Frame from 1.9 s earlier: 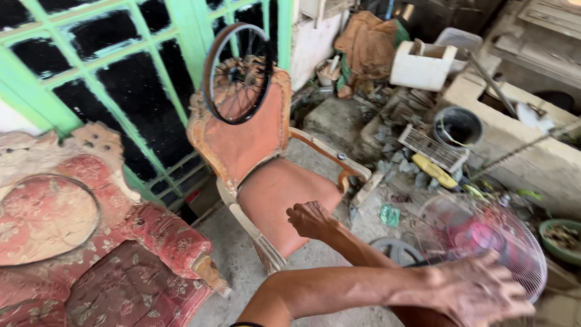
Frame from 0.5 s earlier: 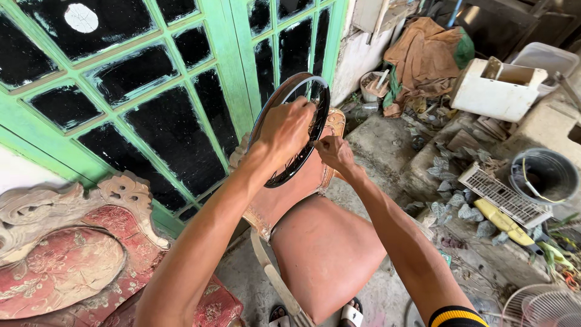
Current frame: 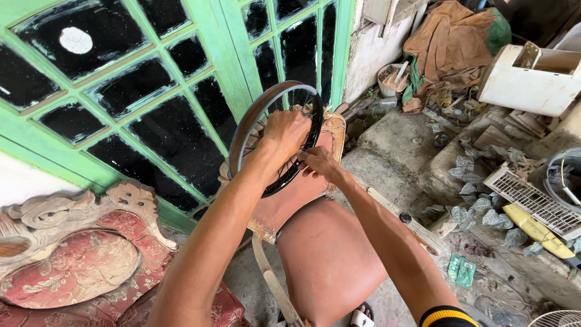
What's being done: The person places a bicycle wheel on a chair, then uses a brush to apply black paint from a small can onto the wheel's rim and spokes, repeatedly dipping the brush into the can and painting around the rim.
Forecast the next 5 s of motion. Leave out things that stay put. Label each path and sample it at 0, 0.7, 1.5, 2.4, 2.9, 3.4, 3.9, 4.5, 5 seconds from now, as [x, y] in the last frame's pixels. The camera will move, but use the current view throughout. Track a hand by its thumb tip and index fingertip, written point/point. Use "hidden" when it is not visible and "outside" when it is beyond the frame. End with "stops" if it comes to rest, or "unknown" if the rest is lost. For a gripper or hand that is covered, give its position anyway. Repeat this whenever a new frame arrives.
black spoked bicycle wheel with blue edge: [277, 139] [278, 140] [279, 138] [310, 152] [299, 142] [289, 135] [288, 126] stops
left hand: [293, 128]/[294, 131] [274, 83]/[269, 101] [234, 90]/[239, 115] [266, 222]/[293, 215] [254, 215]/[300, 208] [251, 208]/[294, 200] [250, 196]/[284, 193] [253, 192]/[288, 187] [255, 192]/[290, 187]
right hand: [298, 151]/[298, 160] [294, 149]/[293, 159] [304, 144]/[301, 151] [332, 152]/[334, 165] [322, 150]/[324, 163] [314, 143]/[318, 158] [312, 136]/[315, 149] [312, 142]/[314, 151] [308, 143]/[310, 151]

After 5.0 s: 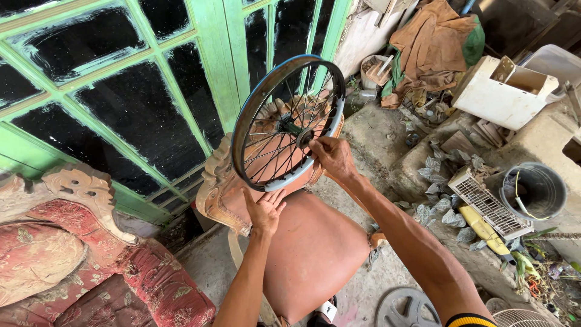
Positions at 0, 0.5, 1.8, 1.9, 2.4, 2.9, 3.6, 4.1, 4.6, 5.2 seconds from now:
black spoked bicycle wheel with blue edge: [290, 124] [288, 127] [287, 127] [288, 126] [286, 130] [287, 126] [293, 148] [274, 149] [267, 146] [261, 143]
left hand: [240, 189]/[278, 184] [237, 188]/[271, 183] [223, 188]/[256, 182] [226, 191]/[260, 186] [222, 189]/[251, 180] [230, 189]/[262, 184] [246, 223]/[279, 214] [237, 230]/[269, 215] [233, 222]/[262, 209] [224, 213]/[252, 200]
right hand: [310, 143]/[310, 151] [307, 148]/[306, 156] [307, 149]/[304, 154] [307, 149]/[305, 155] [301, 156]/[300, 164] [309, 146]/[308, 155] [318, 164]/[319, 170] [300, 166]/[303, 175] [290, 161]/[293, 167] [286, 161]/[286, 168]

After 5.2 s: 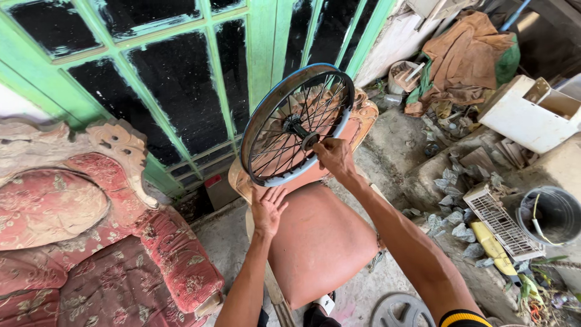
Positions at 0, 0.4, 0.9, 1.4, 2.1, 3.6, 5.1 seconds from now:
black spoked bicycle wheel with blue edge: [297, 125] [298, 128] [298, 130] [297, 126] [322, 116] [312, 108] [325, 119]
left hand: [250, 188]/[277, 180] [244, 183]/[274, 177] [245, 193]/[268, 189] [249, 192]/[280, 186] [267, 183]/[297, 178] [262, 177]/[299, 174] [301, 195]/[314, 200]
right hand: [319, 146]/[317, 152] [316, 150]/[314, 157] [313, 152]/[311, 159] [314, 146]/[313, 156] [341, 138]/[340, 146] [322, 126]/[323, 141] [347, 152]/[345, 154]

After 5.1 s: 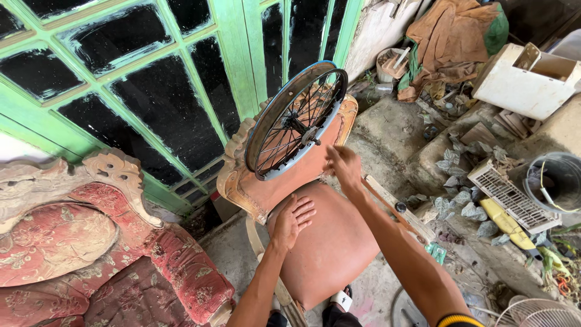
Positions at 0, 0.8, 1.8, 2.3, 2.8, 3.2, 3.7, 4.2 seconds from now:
left hand: [291, 196]/[307, 198] [346, 219]/[381, 239] outside unknown
right hand: [329, 147]/[330, 149] [399, 265]/[390, 258] outside unknown

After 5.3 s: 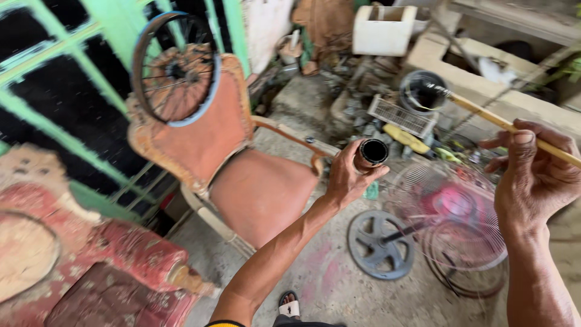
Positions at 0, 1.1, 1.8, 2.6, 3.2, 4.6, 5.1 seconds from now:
small can of black paint: [371, 154] [214, 105] [216, 86] [227, 83] [207, 93] [197, 99] [198, 98]
thin wooden-handled paintbrush: [508, 125] [282, 40] [256, 30] [270, 33] [262, 42] [234, 52] [228, 45]
left hand: [388, 168]/[370, 143] [232, 113]/[216, 104] [234, 97]/[214, 86] [242, 92]/[224, 84] [223, 99]/[207, 100] [214, 105]/[198, 106] [214, 104]/[197, 104]
right hand: [521, 134]/[517, 132] [267, 49]/[268, 57] [241, 49]/[241, 51] [255, 52]/[254, 52] [252, 52]/[248, 52] [224, 62]/[221, 64] [220, 57]/[213, 57]

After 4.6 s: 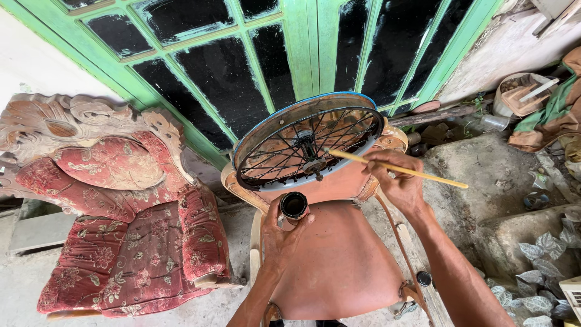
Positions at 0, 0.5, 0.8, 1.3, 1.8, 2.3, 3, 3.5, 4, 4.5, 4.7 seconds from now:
small can of black paint: [292, 209] [293, 209] [294, 210] [288, 215] [288, 223] [269, 239] [264, 266] [282, 275] [280, 267] [283, 262] [283, 261]
thin wooden-handled paintbrush: [392, 167] [388, 161] [384, 158] [420, 167] [388, 213] [340, 187] outside outside outside [345, 326] [348, 317]
left hand: [313, 217]/[296, 201] [312, 216]/[297, 199] [313, 218]/[297, 202] [308, 223]/[291, 206] [306, 233]/[292, 211] [283, 254]/[271, 227] [274, 287]/[266, 251] [294, 293]/[286, 257] [291, 289]/[285, 256] [294, 282]/[284, 246] [294, 280]/[285, 243]
right hand: [371, 162]/[366, 162] [368, 159]/[359, 154] [369, 157]/[362, 149] [401, 162]/[394, 157] [373, 202]/[367, 194] [330, 180]/[323, 171] outside/[324, 317] [315, 317]/[319, 310] outside [298, 300]/[301, 294] [298, 292]/[303, 287]

